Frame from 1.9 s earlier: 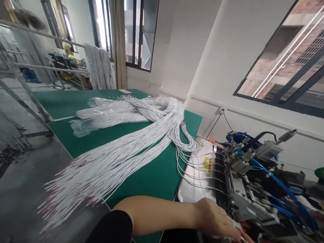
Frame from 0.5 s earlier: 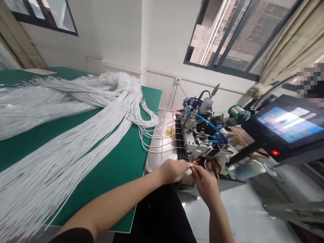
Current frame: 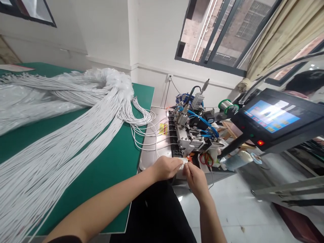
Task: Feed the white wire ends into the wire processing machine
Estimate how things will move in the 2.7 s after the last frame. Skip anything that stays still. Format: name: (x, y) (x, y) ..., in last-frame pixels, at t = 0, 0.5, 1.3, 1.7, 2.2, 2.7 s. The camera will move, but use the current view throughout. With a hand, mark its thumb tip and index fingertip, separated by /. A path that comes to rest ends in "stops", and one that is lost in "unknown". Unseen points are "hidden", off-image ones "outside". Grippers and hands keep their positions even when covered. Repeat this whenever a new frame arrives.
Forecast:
left hand: (180, 167)/(181, 166) (179, 168)/(179, 168) (181, 174)/(175, 179) (180, 176)/(176, 180) (175, 173)/(173, 176) (177, 172)/(177, 174)
right hand: (185, 166)/(185, 175) (185, 164)/(185, 177) (181, 173)/(179, 185) (182, 173)/(180, 186) (180, 173)/(181, 184) (186, 170)/(180, 179)

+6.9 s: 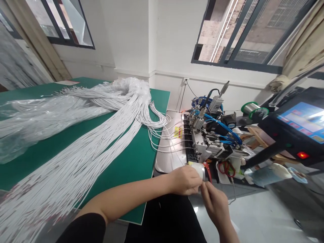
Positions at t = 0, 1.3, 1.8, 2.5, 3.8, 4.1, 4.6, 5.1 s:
single white wire: (171, 150) (177, 143) (177, 143) stops
red and yellow wire stripper: (208, 171) (208, 171) (208, 171) (208, 171) hidden (235, 191) (208, 192) (208, 193)
left hand: (197, 185)/(193, 185) (193, 174)/(194, 175) (194, 172)/(194, 174) (190, 164)/(198, 160) (188, 153)/(189, 157) (191, 158)/(191, 161) (193, 163)/(192, 165) (194, 166)/(194, 167)
right hand: (204, 183)/(204, 196) (247, 144)/(249, 144) (244, 141)/(248, 140) (246, 147)/(247, 149) unknown

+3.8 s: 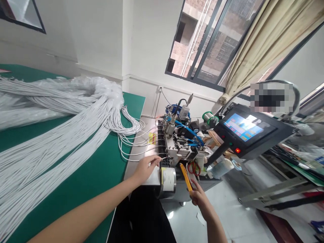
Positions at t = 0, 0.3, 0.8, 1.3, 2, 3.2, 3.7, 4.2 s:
red and yellow wire stripper: hidden (199, 188) (178, 195) (177, 196) (178, 194) (182, 179) (181, 175) (179, 170)
left hand: (160, 159)/(161, 162) (163, 164)/(163, 167) (164, 169)/(164, 171) (165, 171)/(166, 172) (165, 172)/(167, 173) (165, 171)/(164, 172) (164, 169)/(164, 170) (164, 169)/(165, 169)

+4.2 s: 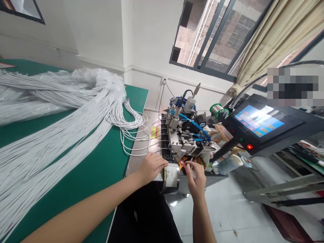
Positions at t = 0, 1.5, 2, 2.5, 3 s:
left hand: (166, 165)/(168, 165) (166, 166)/(165, 168) (165, 166)/(165, 169) (160, 159)/(166, 159) (160, 157)/(167, 158)
right hand: (186, 167)/(184, 164) (173, 169)/(173, 172) (171, 168)/(172, 172) (180, 159)/(179, 163) (177, 156)/(178, 163)

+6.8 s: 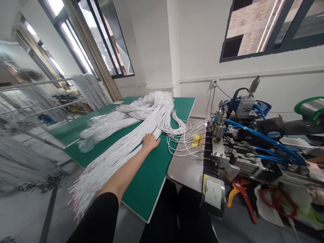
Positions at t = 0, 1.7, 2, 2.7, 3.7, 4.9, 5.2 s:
bunch of white wires: (144, 137) (144, 132) (128, 141) (182, 159) stops
left hand: (159, 138)/(153, 135) (157, 132)/(150, 135) (139, 142)/(133, 143) (188, 177)/(188, 164) (198, 175)/(206, 176) (199, 168)/(203, 171) (198, 168)/(208, 172)

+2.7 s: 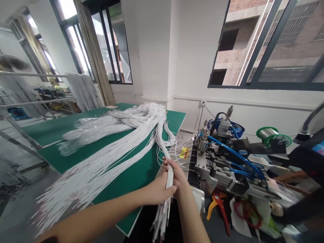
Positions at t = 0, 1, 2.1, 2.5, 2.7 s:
left hand: (173, 186)/(174, 174) (181, 185)/(188, 186) (183, 178)/(186, 182) (182, 179)/(191, 183) (182, 179)/(193, 182)
right hand: (167, 159)/(166, 158) (189, 198)/(188, 203) (202, 183)/(199, 183) (203, 187)/(201, 188) (205, 186)/(203, 189)

